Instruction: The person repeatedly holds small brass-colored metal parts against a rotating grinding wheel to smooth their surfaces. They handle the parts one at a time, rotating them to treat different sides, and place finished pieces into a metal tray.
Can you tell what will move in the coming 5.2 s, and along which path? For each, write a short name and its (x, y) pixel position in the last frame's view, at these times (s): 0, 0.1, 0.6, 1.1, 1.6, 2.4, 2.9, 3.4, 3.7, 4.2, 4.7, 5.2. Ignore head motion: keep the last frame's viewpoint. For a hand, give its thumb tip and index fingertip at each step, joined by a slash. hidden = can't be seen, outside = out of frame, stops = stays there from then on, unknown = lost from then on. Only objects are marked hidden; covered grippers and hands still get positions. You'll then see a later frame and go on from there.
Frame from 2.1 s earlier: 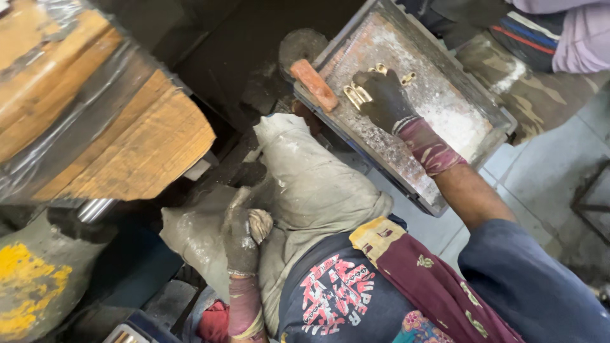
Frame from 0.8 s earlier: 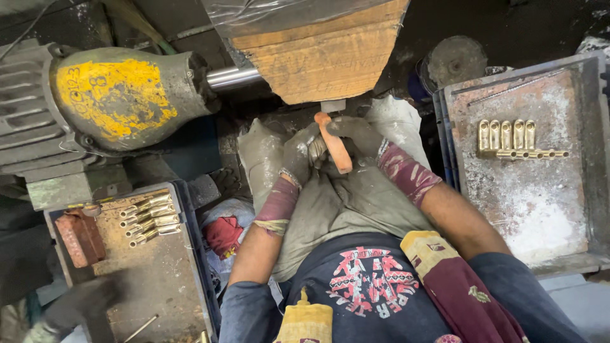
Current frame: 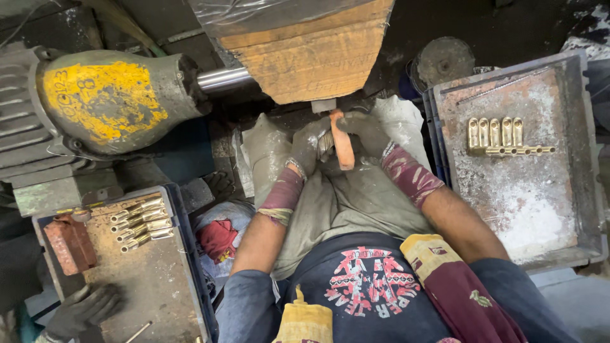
orange polishing compound bar: (341, 140) (342, 142) (365, 146) (413, 99) (446, 88) stops
L-shaped brass handle: (137, 209) (137, 209) (137, 209) (137, 209) (137, 209) (137, 209) (137, 209) (111, 231) (39, 283) (309, 167) (318, 142) (311, 115)
left hand: (325, 119)/(331, 130) (327, 120)/(332, 130) (338, 127)/(350, 126) (326, 127)/(332, 131) (322, 130)/(324, 136) (152, 199)/(150, 198) (103, 249)/(98, 254) (104, 213)/(97, 213) (79, 236)/(69, 240) (269, 167)/(282, 169) (291, 152)/(304, 149) (288, 123)/(296, 117)
right hand: (343, 122)/(340, 125) (343, 123)/(339, 124) (373, 140)/(366, 117) (396, 102)/(417, 90) (427, 153)/(456, 147) (406, 171)/(410, 170) (393, 168)/(399, 161) (398, 164)/(406, 151) (395, 165)/(401, 142) (336, 181)/(329, 151) (340, 143)/(327, 137) (329, 110)/(320, 115)

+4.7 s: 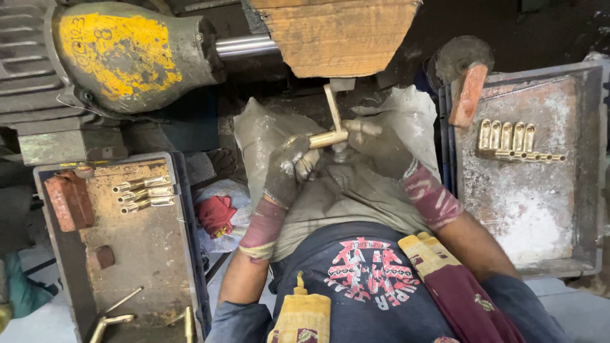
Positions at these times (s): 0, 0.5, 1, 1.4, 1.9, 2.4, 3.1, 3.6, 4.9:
L-shaped brass handle: (332, 133) (326, 109) (327, 105) (326, 104) (326, 106) (327, 105) (328, 103) (329, 104) (377, 123)
left hand: (302, 140)/(315, 139) (301, 111)/(309, 107) (304, 106)/(310, 112) (309, 105)/(313, 112) (305, 109)/(309, 110) (306, 109)/(310, 109) (310, 111)/(310, 106) (311, 108)/(312, 108) (328, 153)/(329, 147)
right hand: (352, 137)/(338, 130) (343, 104)/(332, 108) (344, 103)/(333, 107) (341, 102)/(333, 111) (341, 104)/(331, 110) (343, 101)/(333, 110) (345, 99)/(333, 104) (342, 103)/(334, 106) (352, 157)/(356, 143)

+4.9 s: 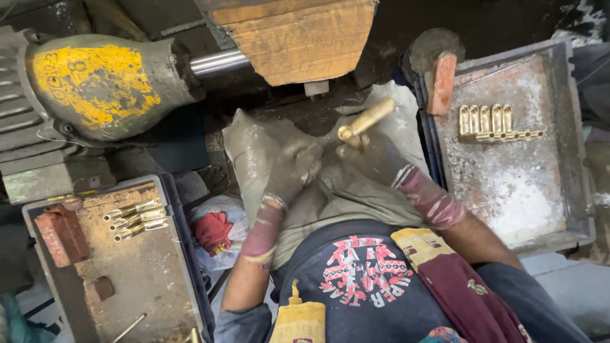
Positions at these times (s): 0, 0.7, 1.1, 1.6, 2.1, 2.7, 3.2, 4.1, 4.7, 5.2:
L-shaped brass handle: (364, 121) (338, 102) (337, 99) (339, 99) (338, 103) (339, 102) (339, 98) (338, 102) (334, 99) (362, 136)
left hand: (317, 154)/(318, 147) (325, 105)/(330, 111) (324, 103)/(327, 107) (328, 106)/(333, 105) (326, 107)/(332, 111) (328, 107)/(331, 112) (329, 103)/(332, 107) (328, 104)/(332, 111) (325, 101)/(329, 103) (373, 154)/(375, 145)
right hand: (341, 156)/(345, 142) (337, 110)/(344, 103) (339, 114)/(346, 112) (340, 106)/(344, 98) (341, 110)/(342, 101) (341, 111)/(344, 102) (340, 112)/(347, 108) (340, 110)/(338, 103) (334, 108)/(342, 105) (354, 159)/(363, 127)

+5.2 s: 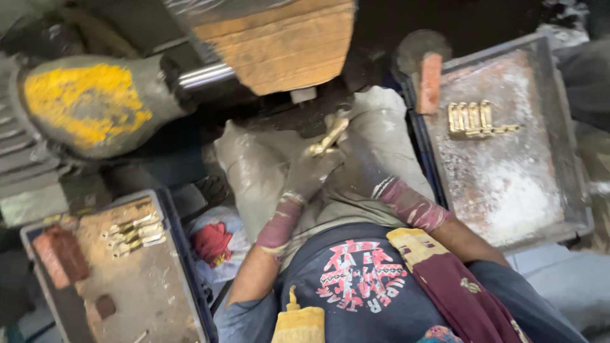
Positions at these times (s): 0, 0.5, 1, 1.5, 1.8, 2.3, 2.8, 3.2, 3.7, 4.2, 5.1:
orange polishing compound bar: (430, 83) (399, 73) (348, 114) (306, 132) (309, 124) (421, 65) (410, 81) stops
L-shaped brass handle: (328, 139) (293, 133) (293, 126) (289, 118) (281, 123) (292, 128) (293, 135) (298, 136) (288, 117) (292, 117) (294, 115)
left hand: (341, 155)/(342, 146) (285, 142)/(280, 126) (285, 132)/(279, 126) (284, 123)/(280, 119) (283, 127)/(276, 122) (293, 132)/(286, 127) (286, 141)/(280, 125) (292, 150)/(275, 121) (285, 135)/(280, 131) (298, 129)/(288, 120) (304, 123)/(297, 121)
right hand: (325, 163)/(328, 131) (385, 78)/(426, 62) (331, 125)/(344, 85) (292, 142)/(296, 122) (295, 134)/(299, 113) (402, 70)/(439, 55) (349, 115)/(342, 105) (321, 147)/(315, 135) (312, 109)/(304, 115) (313, 116)/(302, 111) (309, 109)/(298, 114)

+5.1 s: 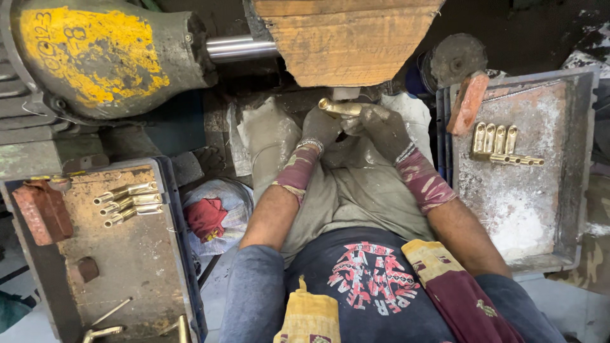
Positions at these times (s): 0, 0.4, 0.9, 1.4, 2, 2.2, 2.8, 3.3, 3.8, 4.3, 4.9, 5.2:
left hand: (345, 118)/(337, 113) (334, 117)/(331, 117) (344, 120)/(335, 115) (341, 120)/(332, 113) (343, 123)/(335, 111) (341, 124)/(334, 111) (341, 125)/(331, 112) (336, 127)/(332, 112) (340, 128)/(332, 114) (338, 128)/(334, 109) (332, 127)/(324, 111) (332, 136)/(328, 128)
right hand: (366, 111)/(350, 112) (360, 110)/(346, 112) (364, 115)/(352, 111) (359, 112)/(348, 112) (367, 112)/(355, 114) (364, 112)/(352, 112) (366, 114)/(365, 118) (361, 116)/(356, 120) (367, 121)/(364, 117) (365, 113)/(361, 120) (361, 111)/(357, 118) (354, 111)/(346, 120)

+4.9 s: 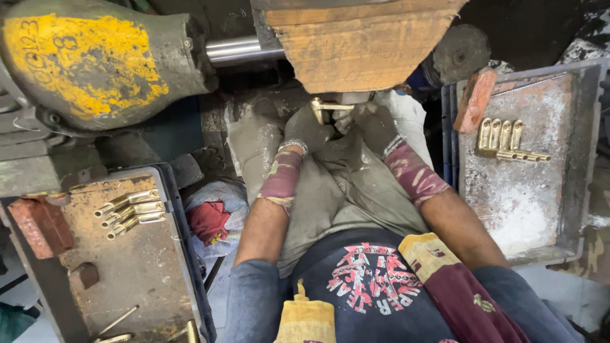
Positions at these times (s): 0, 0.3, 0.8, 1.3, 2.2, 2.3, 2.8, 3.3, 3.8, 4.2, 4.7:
L-shaped brass handle: (330, 107) (328, 109) (358, 159) (351, 156) (337, 110) (333, 111) (331, 111) (335, 119) (329, 118) stops
left hand: (329, 128)/(321, 112) (330, 139)/(325, 129) (358, 141)/(365, 128) (363, 147)/(356, 125) (355, 115)/(345, 106) (352, 111)/(344, 105) (337, 120)/(340, 112) (321, 136)/(316, 129) (324, 140)/(319, 130) (327, 138)/(318, 130) (329, 138)/(317, 131)
right hand: (358, 112)/(354, 119) (352, 114)/(343, 122) (361, 207)/(346, 185) (369, 195)/(368, 186) (351, 122)/(346, 115) (349, 122)/(345, 116) (356, 120)/(346, 119) (344, 120)/(333, 116) (338, 112)/(332, 111) (333, 111)/(327, 116) (335, 110)/(324, 113)

